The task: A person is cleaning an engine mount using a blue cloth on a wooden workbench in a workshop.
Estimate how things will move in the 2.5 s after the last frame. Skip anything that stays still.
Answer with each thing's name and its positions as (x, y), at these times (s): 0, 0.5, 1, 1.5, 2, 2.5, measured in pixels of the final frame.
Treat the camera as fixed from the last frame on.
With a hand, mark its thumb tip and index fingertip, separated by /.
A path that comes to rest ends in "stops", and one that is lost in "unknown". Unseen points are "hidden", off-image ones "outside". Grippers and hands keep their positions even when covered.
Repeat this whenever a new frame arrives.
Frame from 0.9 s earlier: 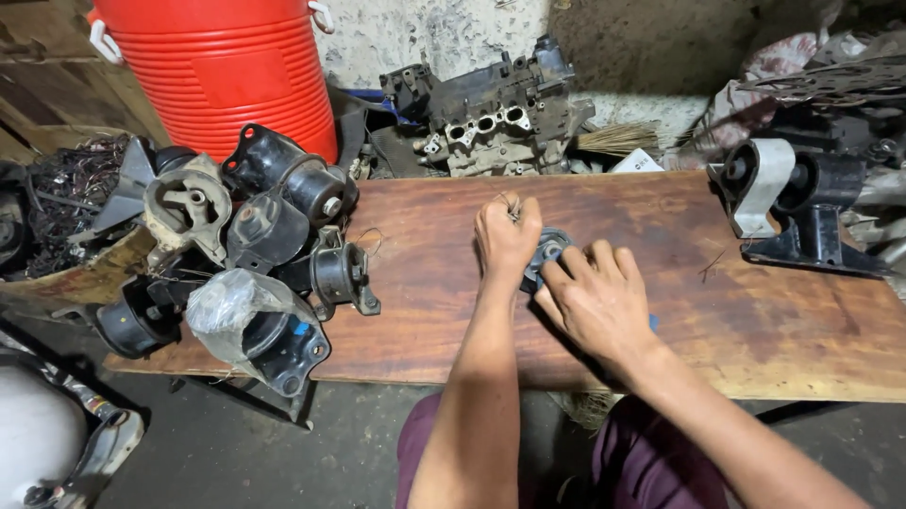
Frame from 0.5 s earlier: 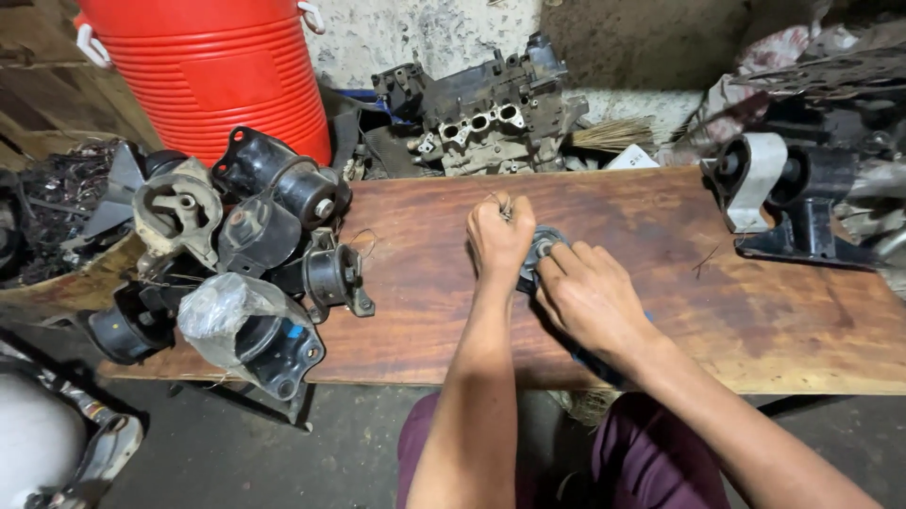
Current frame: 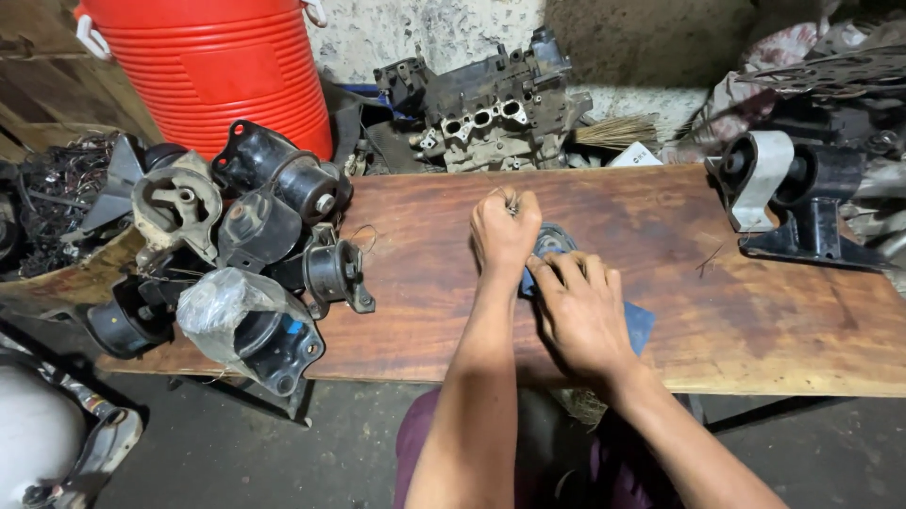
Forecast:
blue cloth: (606, 311) (582, 279) (612, 315) (606, 319) (603, 308) (599, 297)
right hand: (540, 293)/(532, 267) (573, 299)/(561, 280) (553, 292)/(547, 282) (541, 275)/(536, 264) (560, 288)/(553, 273) (615, 268)/(599, 250)

